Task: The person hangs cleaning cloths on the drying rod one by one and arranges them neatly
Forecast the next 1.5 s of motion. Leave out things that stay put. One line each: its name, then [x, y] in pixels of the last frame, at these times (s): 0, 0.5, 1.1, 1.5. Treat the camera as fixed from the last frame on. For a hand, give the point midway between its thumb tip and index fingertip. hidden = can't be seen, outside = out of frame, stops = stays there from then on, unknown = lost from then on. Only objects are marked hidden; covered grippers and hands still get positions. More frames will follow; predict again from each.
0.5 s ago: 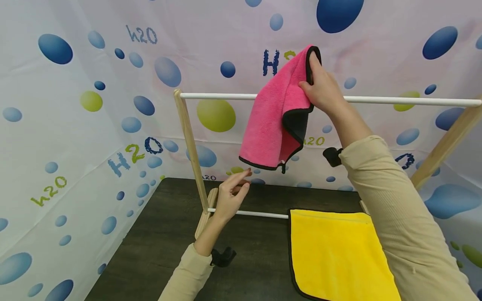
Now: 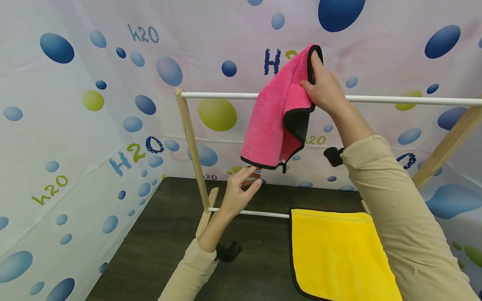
pink cleaning cloth with black trim: [280, 112] [278, 118] [266, 114] [257, 103]
left hand: [261, 175] [252, 161] [226, 124] [218, 90]

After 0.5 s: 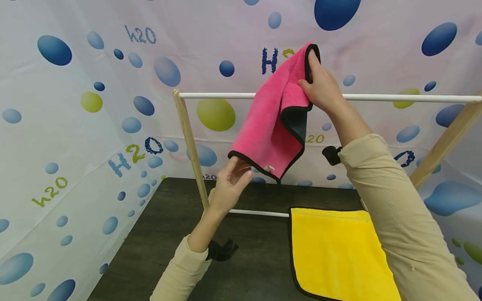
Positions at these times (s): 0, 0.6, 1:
pink cleaning cloth with black trim: [276, 117] [264, 113] [255, 102]
left hand: [250, 161] [223, 124] [216, 90]

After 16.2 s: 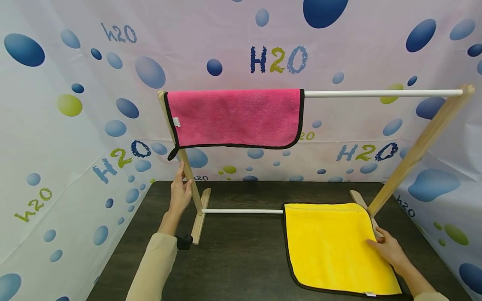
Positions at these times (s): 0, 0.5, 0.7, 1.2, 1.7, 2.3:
right hand: [371, 234] [375, 236] [374, 239] [371, 240] [372, 239] [374, 244]

